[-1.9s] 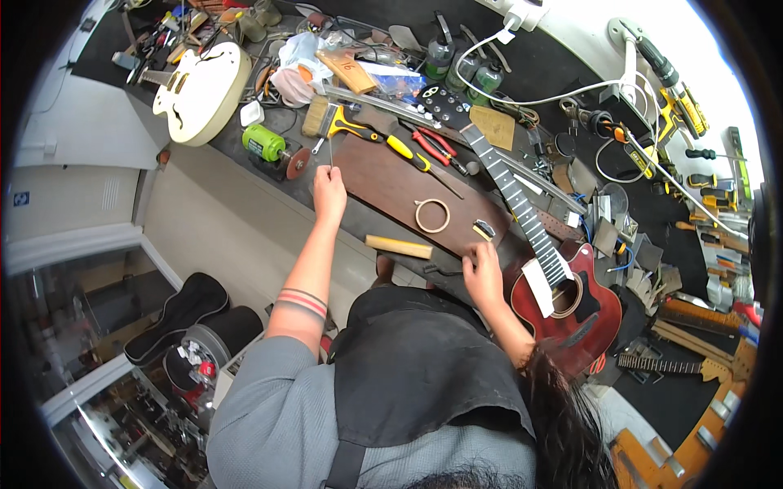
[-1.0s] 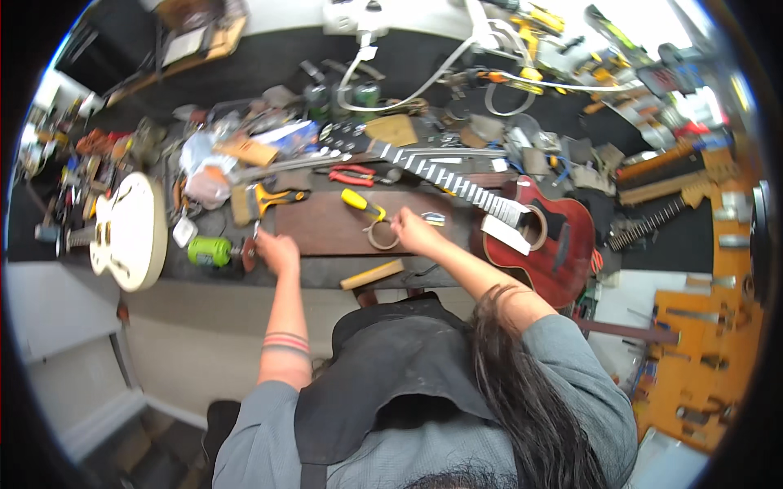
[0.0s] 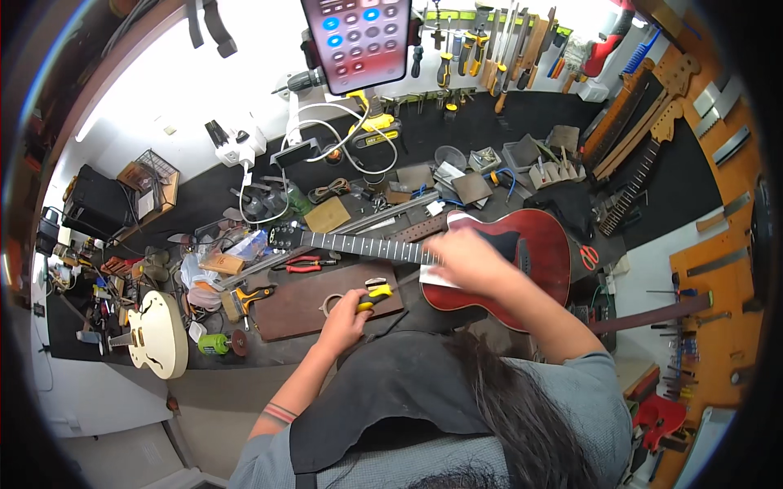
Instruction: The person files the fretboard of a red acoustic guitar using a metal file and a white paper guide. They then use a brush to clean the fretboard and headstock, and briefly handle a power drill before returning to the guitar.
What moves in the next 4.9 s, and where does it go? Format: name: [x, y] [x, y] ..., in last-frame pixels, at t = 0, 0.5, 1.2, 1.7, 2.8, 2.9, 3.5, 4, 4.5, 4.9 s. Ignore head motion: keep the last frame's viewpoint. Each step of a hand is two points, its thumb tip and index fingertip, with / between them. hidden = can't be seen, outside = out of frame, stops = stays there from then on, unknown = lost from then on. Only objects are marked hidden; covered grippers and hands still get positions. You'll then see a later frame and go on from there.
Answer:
metal file with yellow and black handle: [377, 295] [432, 160] [409, 196] [405, 220] [406, 228] [407, 213] [436, 74] [442, 74] [429, 73] [429, 73]
thin metal needle file: hidden hidden [439, 28] hidden [421, 110] [420, 106] hidden hidden hidden hidden
roll of masking tape: [334, 304] [334, 304] [334, 304] [334, 304] [334, 304] [334, 304] [334, 304] [334, 304] [337, 307] [312, 325]
left hand: [373, 313]/[365, 293] [434, 227]/[413, 194] [428, 218]/[409, 202] [424, 240]/[407, 224] [427, 251]/[408, 235] [426, 238]/[403, 218] [423, 267]/[397, 232] [377, 352]/[367, 344] [351, 321]/[344, 312] [329, 338]/[322, 336]
right hand: [434, 271]/[436, 255] [425, 183]/[432, 178] [440, 48]/[445, 32] [462, 76]/[460, 78] [422, 128]/[426, 135] [417, 165]/[416, 169] [430, 75]/[439, 72] [436, 67]/[449, 58] [430, 143]/[433, 135] [394, 321]/[391, 314]

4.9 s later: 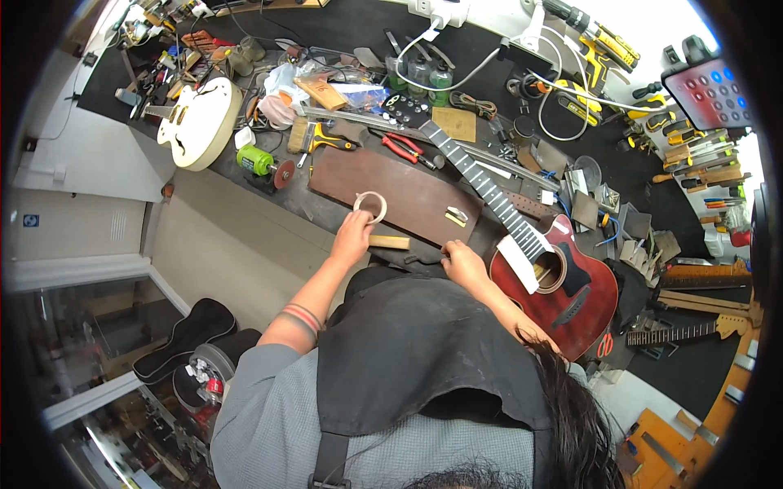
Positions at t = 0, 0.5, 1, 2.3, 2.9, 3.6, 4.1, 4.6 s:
roll of masking tape: [371, 207] [366, 229] [365, 181] [352, 213] [376, 235] [381, 242] stops
light wooden sanding block: [388, 242] [376, 241] [464, 214] [729, 227] hidden hidden hidden hidden
left hand: [373, 229]/[370, 223] [362, 252]/[361, 239] [378, 211]/[375, 195] [366, 233]/[357, 218] [386, 256]/[378, 247] [392, 262]/[385, 252] [395, 261]/[389, 249] [392, 261]/[380, 243]
right hand: [444, 259]/[445, 252] [394, 252]/[391, 241] [455, 241]/[471, 229] [713, 218]/[716, 225] [708, 187]/[714, 184] [713, 191]/[714, 193] [718, 195]/[719, 196] [715, 185]/[710, 192]

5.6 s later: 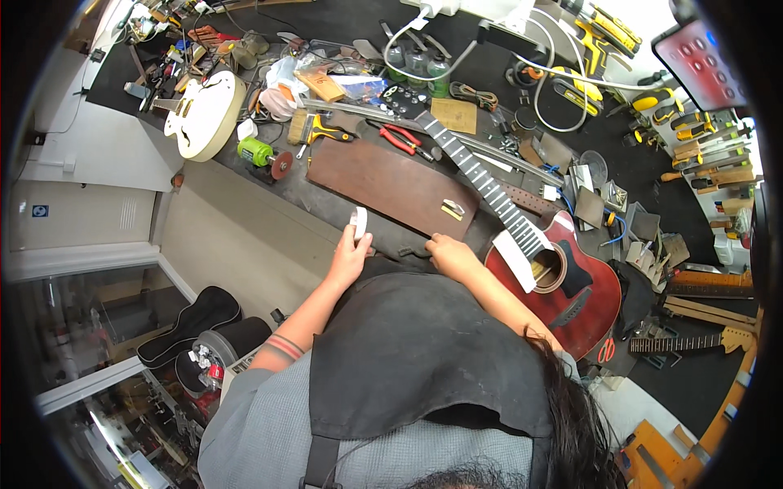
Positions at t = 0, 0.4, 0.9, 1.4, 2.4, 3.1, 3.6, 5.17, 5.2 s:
roll of masking tape: [358, 222] [320, 225] [289, 200] [334, 195] [377, 136] [377, 136] [377, 136] hidden hidden
thin black tool: [416, 254] [413, 257] [396, 166] [400, 136] hidden hidden hidden hidden hidden
small white and brass nut pieces: [453, 209] [453, 209] [453, 209] [453, 209] [452, 219] [400, 321] [385, 367] [424, 457] [427, 460]
left hand: [367, 235]/[363, 237] [331, 235]/[333, 238] [301, 211]/[298, 217] [339, 216]/[335, 210] [384, 214]/[391, 206] [438, 221]/[437, 219] [389, 351]/[393, 355] [427, 444]/[430, 445] [429, 447]/[431, 449]
right hand: [433, 257]/[432, 251] [430, 265]/[431, 258] [402, 177]/[406, 172] [407, 162]/[407, 151] [454, 230]/[464, 229] [406, 311]/[402, 310] [396, 351]/[390, 337] [430, 444]/[423, 437] [431, 448]/[426, 440]

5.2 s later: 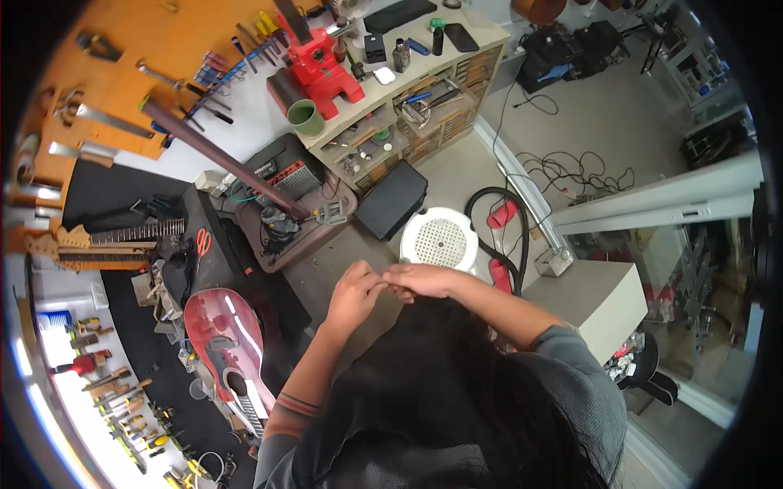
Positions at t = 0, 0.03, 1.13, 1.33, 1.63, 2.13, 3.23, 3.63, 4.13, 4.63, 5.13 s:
clear plastic drawer: [431, 104] [431, 104] [431, 104] [431, 104] [431, 104] [431, 104] [431, 104] [431, 104] [431, 104] [435, 111] [414, 118]
clear plastic drawer with yellow pencil: hidden hidden [413, 106] [426, 109] [429, 103] [425, 106] hidden hidden hidden hidden hidden
left hand: [383, 286]/[381, 282] [384, 277]/[383, 271] [376, 280]/[372, 269] [376, 281]/[371, 271] [371, 298]/[365, 290] [365, 295]/[362, 287] [364, 312]/[359, 305] [367, 312]/[362, 305] [368, 315]/[362, 308] [369, 313]/[364, 308] [379, 313]/[374, 310]
right hand: [384, 276]/[388, 289] [386, 267]/[389, 280] [430, 101]/[424, 106] [447, 118]/[442, 122] [448, 97]/[446, 90] [436, 111]/[436, 112] [438, 125]/[432, 123] [431, 127]/[421, 127] [430, 128]/[427, 127] [442, 132]/[444, 135] [416, 128]/[414, 119]

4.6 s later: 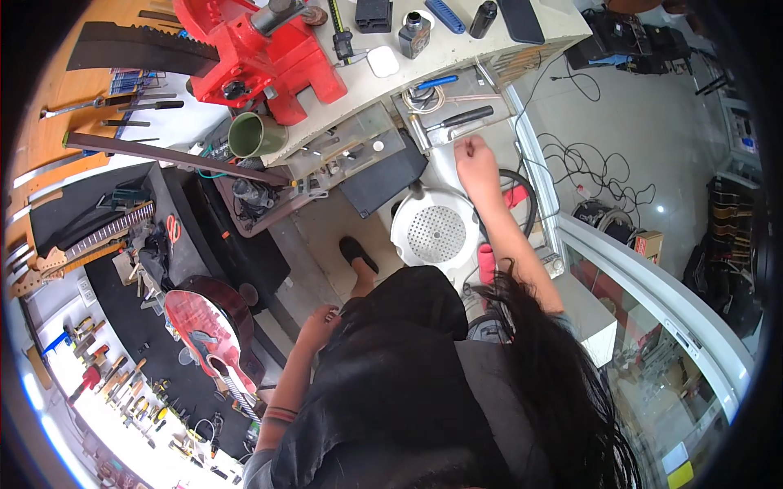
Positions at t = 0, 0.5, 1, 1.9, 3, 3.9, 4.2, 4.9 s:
dark brown wooden board: hidden [298, 410] [298, 410] [298, 410] [308, 412] [291, 424] [269, 371] [254, 170]
clear plastic drawer: [455, 108] [436, 90] hidden hidden hidden hidden hidden hidden
left hand: [339, 320]/[336, 309] [349, 319]/[345, 309] [366, 350]/[362, 343] [352, 423]/[353, 424] [331, 440]/[340, 442] [274, 465]/[257, 449] [237, 435]/[216, 417] [230, 150]/[217, 143]
right hand: [457, 139]/[459, 139] [424, 110]/[426, 94] [484, 257]/[482, 259] [284, 360]/[271, 350] [286, 383]/[300, 368] [345, 376]/[336, 342] [333, 310]/[326, 280] [457, 312]/[451, 309]

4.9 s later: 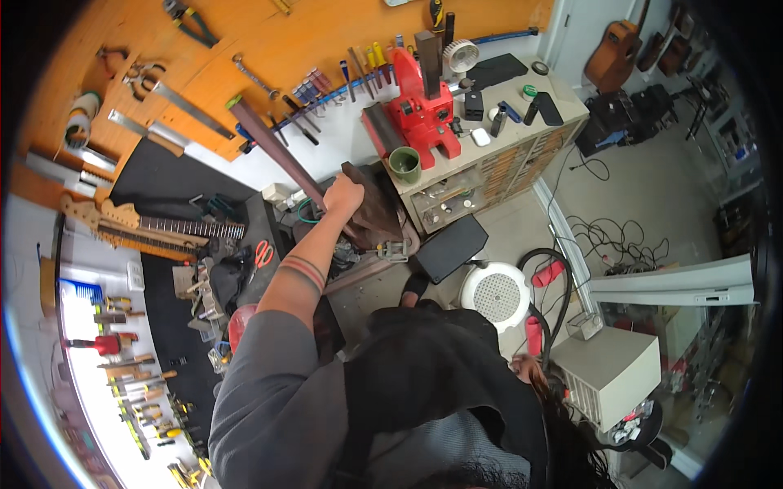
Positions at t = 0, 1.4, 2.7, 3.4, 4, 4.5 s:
dark brown wooden board: [373, 208] [391, 192] [382, 183] hidden hidden hidden
left hand: [361, 185]/[345, 180] [386, 164]/[376, 151] [372, 158]/[364, 158] [506, 307]/[507, 290] [511, 475]/[516, 472] outside
right hand: [519, 357]/[512, 357] [486, 375]/[487, 375] [438, 394]/[445, 395] [441, 439]/[443, 434] [406, 470]/[411, 468] outside

